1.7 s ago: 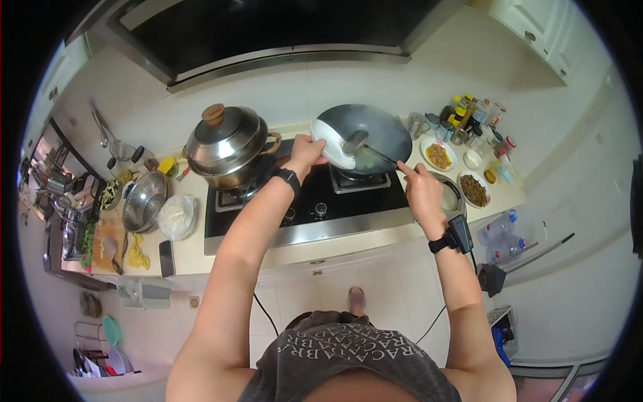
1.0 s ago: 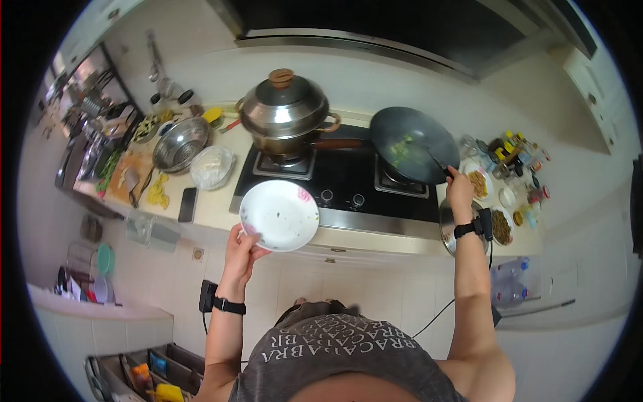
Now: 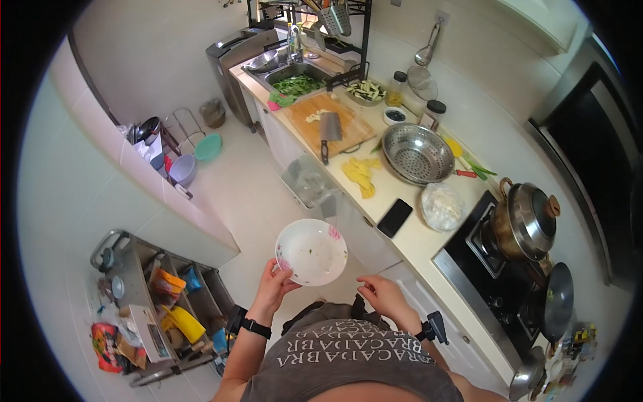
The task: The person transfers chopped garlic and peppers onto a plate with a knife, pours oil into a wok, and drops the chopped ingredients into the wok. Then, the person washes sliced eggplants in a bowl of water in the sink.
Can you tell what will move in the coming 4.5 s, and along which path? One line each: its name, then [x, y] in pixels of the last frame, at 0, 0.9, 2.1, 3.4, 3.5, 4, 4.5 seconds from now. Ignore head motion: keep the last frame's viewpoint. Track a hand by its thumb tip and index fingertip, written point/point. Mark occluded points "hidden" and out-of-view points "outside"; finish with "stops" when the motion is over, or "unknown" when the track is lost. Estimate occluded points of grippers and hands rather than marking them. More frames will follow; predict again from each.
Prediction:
white floral plate: [311, 252] [344, 130] [352, 123] stops
small steel bowl: [366, 93] [366, 93] [368, 93] [300, 108] [299, 109] [272, 114] [249, 107]
sliced eggplant: [366, 90] [366, 90] [368, 91] [298, 104] [298, 105] [269, 111] [249, 105]
perforated steel colander: [417, 153] [417, 153] [417, 153] [417, 153] [417, 153] [417, 153] [411, 116]
left hand: [290, 268]/[285, 258] [276, 145]/[280, 147] [230, 134]/[232, 138] [287, 98]/[299, 107] [285, 97]/[297, 107] [248, 106]/[262, 110] [230, 101]/[243, 100]
right hand: [361, 287]/[361, 278] [346, 139]/[344, 140] [369, 101]/[369, 101] [311, 121]/[315, 121] [313, 121]/[315, 123] [420, 174]/[418, 185] [403, 140]/[403, 144]

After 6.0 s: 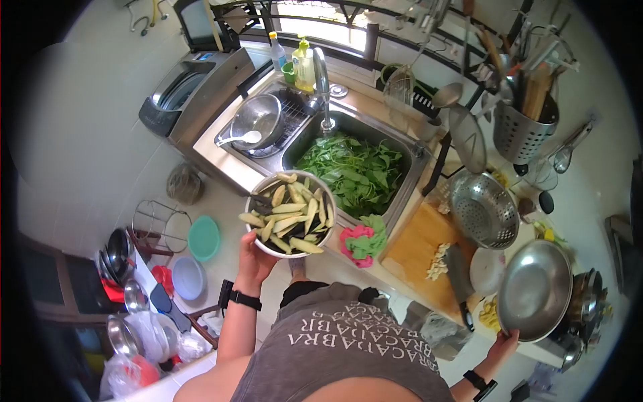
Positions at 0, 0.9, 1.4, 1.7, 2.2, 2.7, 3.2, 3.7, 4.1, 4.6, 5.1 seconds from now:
small steel bowl: [290, 214] [330, 146] [306, 123] [326, 153] [420, 220] stops
sliced eggplant: [289, 213] [323, 179] [337, 174] [338, 171] [339, 165] [331, 162] [329, 160] [338, 150] [344, 152] [332, 163] [329, 163]
large steel basin: [535, 290] [324, 168] [335, 170] [373, 175] [340, 162] [332, 158] [325, 151] [333, 150] [341, 151] [330, 157] [329, 155]
left hand: [252, 228]/[273, 215] [302, 151]/[322, 129] [279, 139]/[280, 112] [296, 166]/[306, 160] [393, 209]/[394, 209] [303, 99]/[306, 99] [335, 135]/[340, 121] [333, 158]/[345, 131] [343, 146]/[355, 133] [321, 143]/[322, 138] [337, 136]/[345, 128]
right hand: [514, 326]/[512, 324] [344, 196]/[350, 187] [355, 198]/[356, 190] [352, 195]/[355, 191] [354, 193]/[358, 186] [343, 186]/[348, 181] [326, 179]/[334, 173] [333, 179]/[340, 175] [341, 181]/[349, 178] [333, 186]/[341, 183] [334, 183]/[342, 179]

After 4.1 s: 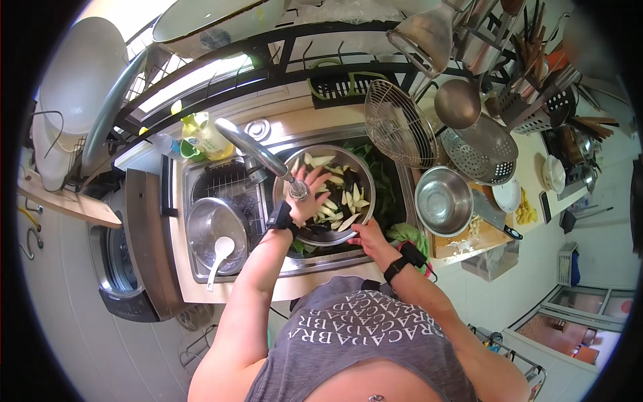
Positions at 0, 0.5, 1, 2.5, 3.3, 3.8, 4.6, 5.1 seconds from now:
sliced eggplant: [332, 196] [324, 210] [325, 215] [332, 212] [327, 210] [330, 212] [334, 199] [320, 220]
large steel basin: [325, 195] [317, 207] [318, 208] [324, 210] [326, 208] [330, 213] [331, 210] [319, 220]
metal rice cooker pot: [217, 235] [217, 235] [217, 235] [217, 235] [214, 234] [241, 244] [447, 200] [414, 202]
white rice paddle: [220, 256] [220, 256] [220, 256] [220, 256] [217, 258] [216, 245] [426, 179] [393, 188]
left hand: [327, 192]/[328, 171] [308, 210]/[304, 203] [326, 199]/[324, 182] [326, 197]/[318, 178] [232, 253]/[237, 251] [220, 286]/[222, 280] [421, 210]/[412, 207] [302, 258]/[305, 250]
right hand: [352, 224]/[353, 213] [348, 232]/[348, 220] [348, 231]/[348, 219] [355, 234]/[355, 223] [357, 236]/[358, 226] [357, 238]/[359, 225] [362, 234]/[366, 218] [356, 242]/[356, 232]

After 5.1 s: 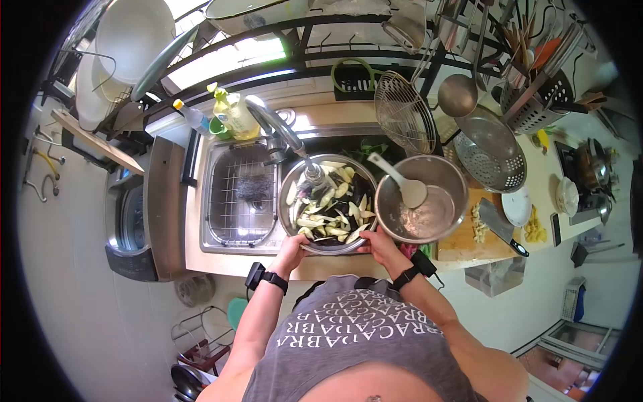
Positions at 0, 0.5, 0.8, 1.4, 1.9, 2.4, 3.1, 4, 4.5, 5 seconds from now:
sliced eggplant: [329, 204] [332, 201] [335, 202] [336, 199] [337, 196] [339, 197] [320, 232] [258, 247] [256, 242] [249, 243]
perforated steel colander: [490, 156] [490, 156] [490, 156] [490, 156] [490, 156] [490, 156] [490, 156] [490, 156] [490, 156] [503, 172]
large steel basin: [328, 204] [330, 200] [333, 204] [335, 199] [336, 198] [337, 200] [320, 233] [260, 249] [257, 244] [249, 244]
metal rice cooker pot: [421, 199] [415, 181] [419, 190] [477, 223] [484, 234] [544, 220] [546, 194] stops
white rice paddle: [402, 183] [382, 179] [385, 191] [447, 232] [455, 252] [518, 245] hidden hidden hidden hidden
curved chrome faucet: [281, 131] [281, 131] [281, 131] [281, 131] [281, 131] [281, 131] [281, 131] [277, 119] stops
left hand: [307, 238]/[311, 231] [304, 234]/[308, 220] [306, 233]/[304, 234] [306, 230]/[315, 226] [309, 230]/[316, 227] [313, 234]/[318, 233] [302, 273]/[303, 274] [253, 286]/[251, 284] [250, 281]/[249, 276] [244, 283]/[244, 275]
right hand: [360, 230]/[362, 221] [378, 209]/[379, 203] [403, 220]/[398, 215] [465, 254]/[457, 247] [481, 268]/[475, 261] [537, 251]/[533, 247] [549, 206]/[544, 201] [257, 168]/[252, 158] [484, 187]/[482, 183] [520, 208]/[519, 207]

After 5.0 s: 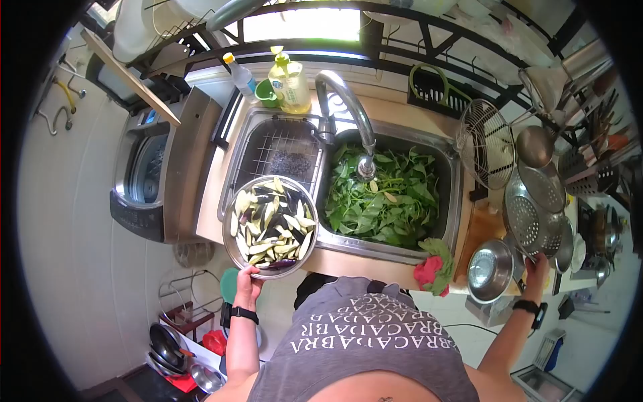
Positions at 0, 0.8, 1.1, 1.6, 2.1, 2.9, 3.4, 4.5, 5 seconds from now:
sliced eggplant: [271, 225] [192, 218] [185, 226] [211, 213] [251, 199] [249, 202] [241, 207] [240, 206] [249, 199]
perforated steel colander: [532, 214] [274, 181] [263, 170] [271, 155] stops
large steel basin: [271, 227] [192, 221] [186, 229] [211, 216] [249, 204] [247, 207] [242, 213] [242, 203] [253, 196]
left hand: [256, 267]/[258, 259] [175, 261]/[175, 256] [173, 270]/[179, 256] [196, 261]/[202, 246] [226, 245]/[232, 234] [220, 246]/[229, 235] [217, 252]/[222, 244] [210, 239]/[215, 235] [227, 230]/[233, 221]
right hand: [539, 251]/[538, 250] [314, 203]/[313, 195] [289, 188]/[299, 188] [385, 198]/[389, 188] [359, 178]/[361, 167] [368, 188]/[376, 179] [381, 183]/[386, 184] [231, 186]/[230, 161] [250, 199]/[235, 186]

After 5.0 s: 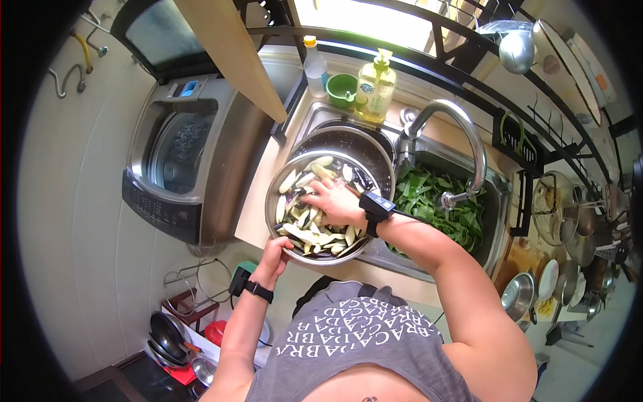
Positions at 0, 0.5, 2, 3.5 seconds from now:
sliced eggplant: [320, 211] [333, 198] [313, 204] [340, 190]
perforated steel colander: [347, 153] [347, 153] [347, 153] [340, 176]
large steel basin: [323, 207] [329, 195] [313, 203] [241, 187]
left hand: [289, 242]/[295, 232] [293, 237]/[296, 225] [280, 234]/[286, 222] [228, 235]/[203, 206]
right hand: [322, 213]/[306, 196] [305, 217]/[299, 184] [327, 197]/[333, 166] [386, 207]/[379, 203]

